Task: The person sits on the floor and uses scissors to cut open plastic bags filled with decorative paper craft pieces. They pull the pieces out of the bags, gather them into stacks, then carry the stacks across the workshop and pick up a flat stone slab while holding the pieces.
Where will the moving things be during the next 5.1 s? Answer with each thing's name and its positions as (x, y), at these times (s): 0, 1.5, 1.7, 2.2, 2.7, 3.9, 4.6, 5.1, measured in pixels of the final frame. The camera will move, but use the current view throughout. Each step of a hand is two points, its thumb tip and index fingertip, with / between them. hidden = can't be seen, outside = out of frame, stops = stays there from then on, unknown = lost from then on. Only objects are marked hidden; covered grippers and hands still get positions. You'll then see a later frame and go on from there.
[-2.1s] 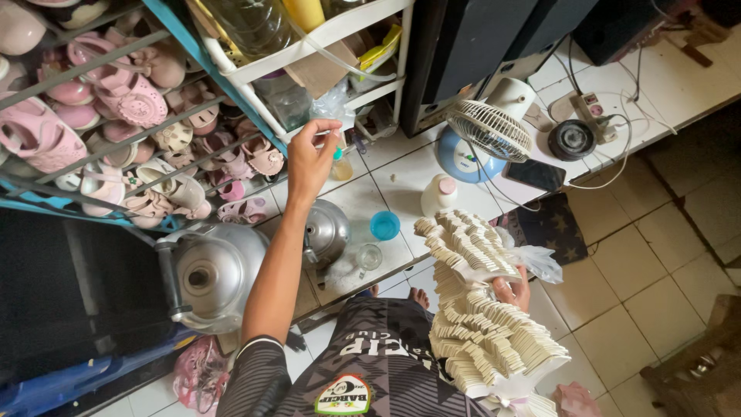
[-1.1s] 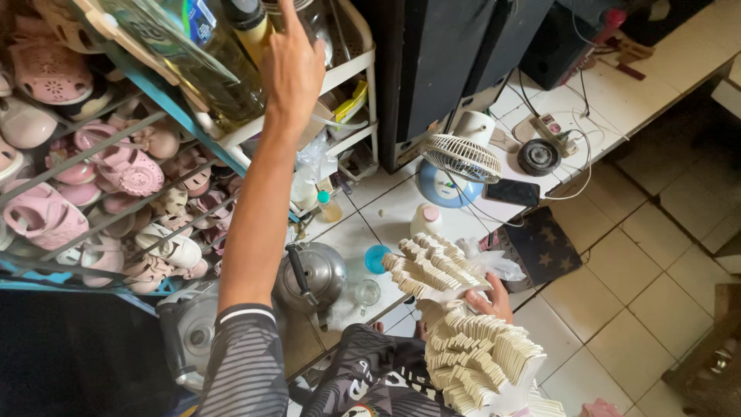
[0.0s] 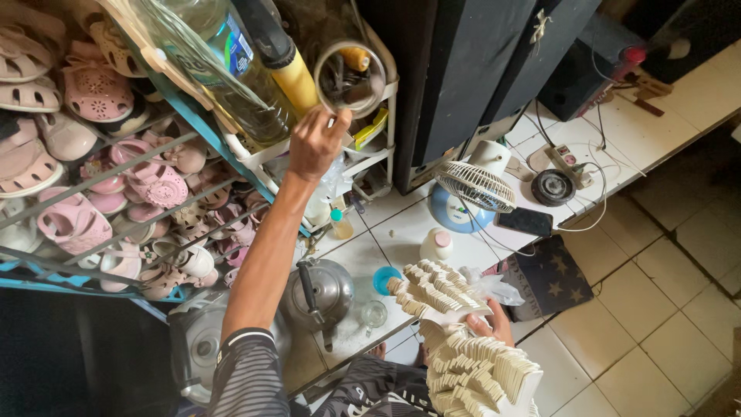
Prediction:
bundle of white cut-out pieces: (440, 292) (440, 363) (454, 400) outside outside outside outside outside
bundle of white cut-out pieces with pink tie: (480, 373) outside outside outside outside outside outside outside
crumpled clear plastic bag: (496, 287) (489, 408) outside outside outside outside outside outside
left hand: (342, 116)/(346, 111) (413, 222)/(416, 197) (433, 349)/(455, 336) outside outside outside outside outside
right hand: (473, 314)/(483, 298) (443, 406)/(471, 397) outside outside outside outside outside outside

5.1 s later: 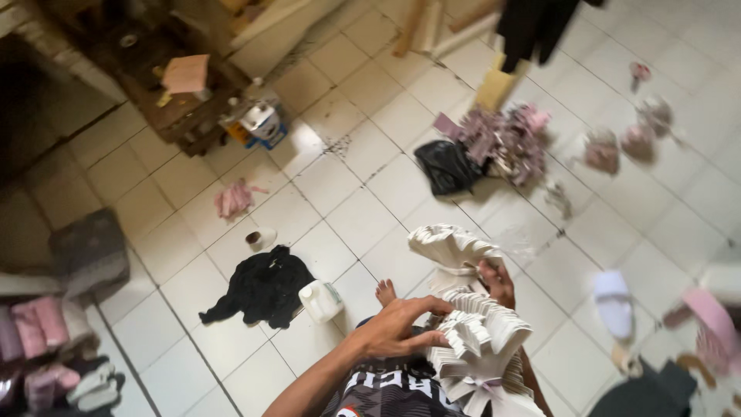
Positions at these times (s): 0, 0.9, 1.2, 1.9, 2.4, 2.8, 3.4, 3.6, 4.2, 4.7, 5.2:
bundle of white cut-out pieces: (454, 253) (325, 182) (297, 186) (290, 276) (269, 351) (257, 381) outside outside outside outside outside
bundle of white cut-out pieces with pink tie: (480, 350) (416, 180) (375, 153) (337, 227) (319, 289) (316, 318) (226, 397) (218, 384) (157, 377) outside outside
crumpled clear plastic bag: (513, 246) (337, 127) (287, 138) (262, 227) (226, 314) (218, 338) outside (110, 378) (68, 375) outside outside
left hand: (447, 340)/(453, 310) (391, 191)/(377, 188) (360, 173)/(348, 178) (345, 245)/(337, 255) (337, 316)/(315, 313) (333, 354)/(310, 367) outside outside outside/(141, 404) outside outside
right hand: (482, 272)/(482, 260) (343, 155)/(340, 169) (299, 157)/(302, 173) (284, 249)/(292, 253) (290, 317)/(256, 325) (272, 344)/(269, 350) outside (138, 395)/(163, 400) (81, 404)/(96, 408) outside outside

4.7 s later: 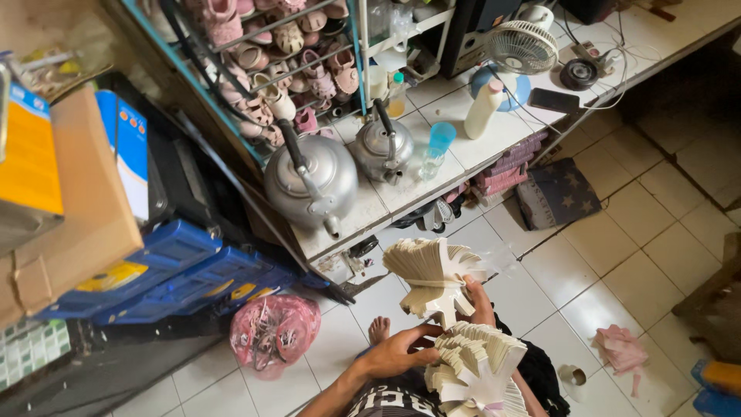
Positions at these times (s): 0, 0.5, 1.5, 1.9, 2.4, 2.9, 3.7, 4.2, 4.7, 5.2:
bundle of white cut-out pieces: (433, 276) (452, 234) (467, 224) (469, 222) (483, 203) (477, 186) (496, 178) (487, 179) (492, 168) (499, 190)
bundle of white cut-out pieces with pink tie: (477, 371) (491, 319) (552, 264) (553, 254) (558, 242) (548, 230) (558, 238) (546, 230) (553, 218) (562, 253)
crumpled clear plastic bag: (496, 262) (510, 216) (497, 180) (502, 180) (523, 176) (533, 168) (558, 170) (545, 167) (548, 154) (557, 178)
left hand: (437, 354)/(445, 335) (425, 298)/(428, 283) (448, 200)/(436, 182) (435, 175)/(451, 184) (456, 149)/(457, 157) (444, 133)/(439, 131) outside outside outside unknown
right hand: (470, 282)/(450, 287) (486, 234)/(464, 244) (502, 207)/(478, 201) (504, 202)/(479, 205) (517, 184)/(488, 197) (522, 172)/(501, 181) (545, 175)/(524, 181) (529, 175)/(510, 182) (535, 160)/(509, 169) (544, 188)/(525, 190)

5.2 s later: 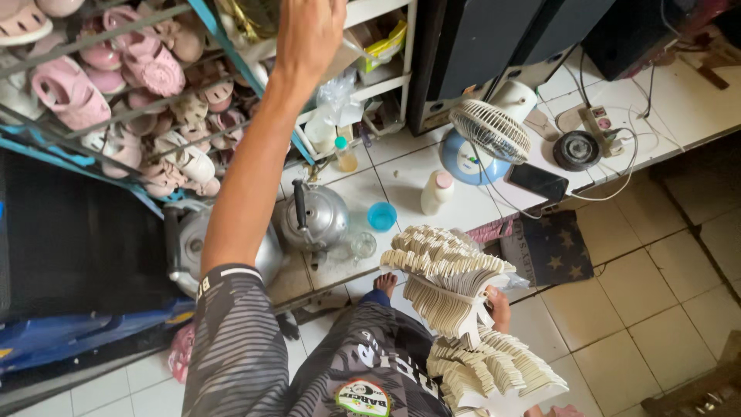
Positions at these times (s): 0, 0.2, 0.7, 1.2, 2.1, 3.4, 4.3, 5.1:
bundle of white cut-out pieces: (447, 276) (448, 293) (446, 315) (429, 323) (433, 307) (427, 310) (436, 328) (419, 324)
bundle of white cut-out pieces with pink tie: (492, 373) (497, 395) outside outside (453, 409) (447, 411) outside outside
crumpled clear plastic bag: (513, 280) (517, 299) (508, 324) (488, 341) (494, 328) (493, 329) (507, 356) (485, 348)
small bottle with green cap: (345, 155) (345, 155) (345, 155) (344, 155) (393, 167) stops
right hand: (494, 290)/(477, 281) (499, 307)/(483, 296) (492, 332)/(474, 324) (473, 345)/(458, 338) (475, 335)/(461, 328) (466, 337)/(456, 330) (474, 362)/(466, 352) (458, 354)/(453, 340)

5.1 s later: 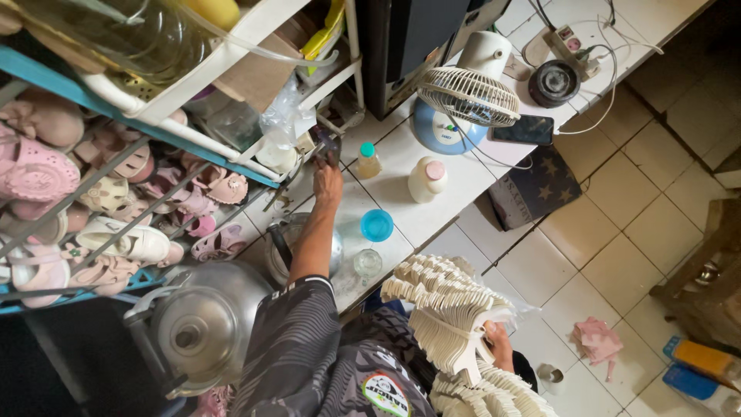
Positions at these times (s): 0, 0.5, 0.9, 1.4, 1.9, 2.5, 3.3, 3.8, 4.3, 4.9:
bundle of white cut-out pieces: (445, 308) (437, 311) (439, 313) (446, 313) (428, 308) (445, 301) (461, 293) (505, 315) (547, 348) (538, 395)
bundle of white cut-out pieces with pink tie: (489, 396) (488, 399) (491, 408) (496, 411) (483, 400) (494, 405) (516, 397) outside outside outside
crumpled clear plastic bag: (516, 312) (509, 308) (514, 310) (523, 313) (501, 303) (524, 307) (540, 299) (587, 333) (619, 373) outside
flat grey stone slab: (325, 146) (328, 162) (325, 161) (325, 161) (330, 161) (329, 163) (355, 169) (385, 301) outside outside
small bottle with green cap: (367, 161) (367, 161) (368, 158) (400, 156) (400, 156) (400, 156) (400, 156) (400, 156) (400, 156) hidden
left hand: (333, 163)/(326, 144) (338, 190)/(338, 190) (380, 167)/(365, 143) (352, 175)/(331, 156) (345, 195)/(311, 165) (355, 177)/(337, 177) (351, 183)/(358, 196) (376, 353)/(376, 303) outside outside
right hand: (493, 326)/(482, 312) (485, 324)/(470, 309) (487, 328)/(471, 311) (496, 329)/(480, 319) (475, 321)/(464, 301) (490, 318)/(480, 299) (513, 315)/(500, 310) (563, 347)/(537, 328) (592, 371)/(558, 345) outside/(545, 394)

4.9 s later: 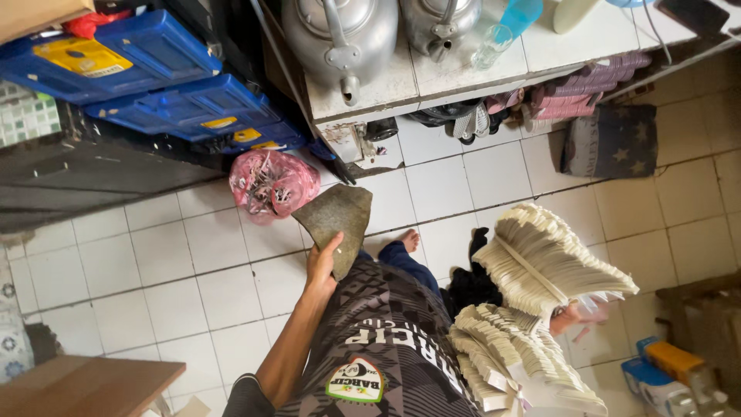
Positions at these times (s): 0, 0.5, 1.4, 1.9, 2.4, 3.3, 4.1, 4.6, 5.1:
bundle of white cut-out pieces: (546, 259) (432, 283) (415, 230) (421, 217) (415, 225) (409, 221) (412, 218) stops
bundle of white cut-out pieces with pink tie: (519, 364) (415, 380) (398, 282) (399, 264) (392, 267) (388, 264) (390, 261) (393, 262) (396, 261)
crumpled clear plastic bag: (592, 307) (473, 316) (436, 247) (443, 238) (440, 247) (437, 243) (437, 238) (438, 237) (442, 233)
flat grey stone slab: (337, 222) (327, 237) (376, 195) (391, 176) (394, 149) (403, 141) stops
brown wooden shoe last: hidden hidden (357, 107) (357, 107) (357, 107) (357, 107) (355, 105) (363, 118) (366, 169)
left hand: (340, 235)/(337, 230) (327, 248)/(327, 242) (374, 201)/(373, 197) (392, 180)/(386, 177) (402, 155)/(397, 155) (399, 156)/(395, 152) (357, 93)/(359, 98) (364, 111)/(359, 114) (357, 184)/(354, 178)
right hand: (572, 293)/(551, 265) (458, 316)/(445, 289) (431, 246)/(419, 228) (435, 232)/(427, 228) (427, 241)/(418, 235) (423, 237)/(415, 233) (425, 233)/(416, 228) (427, 231)/(416, 228) (431, 228)/(421, 222)

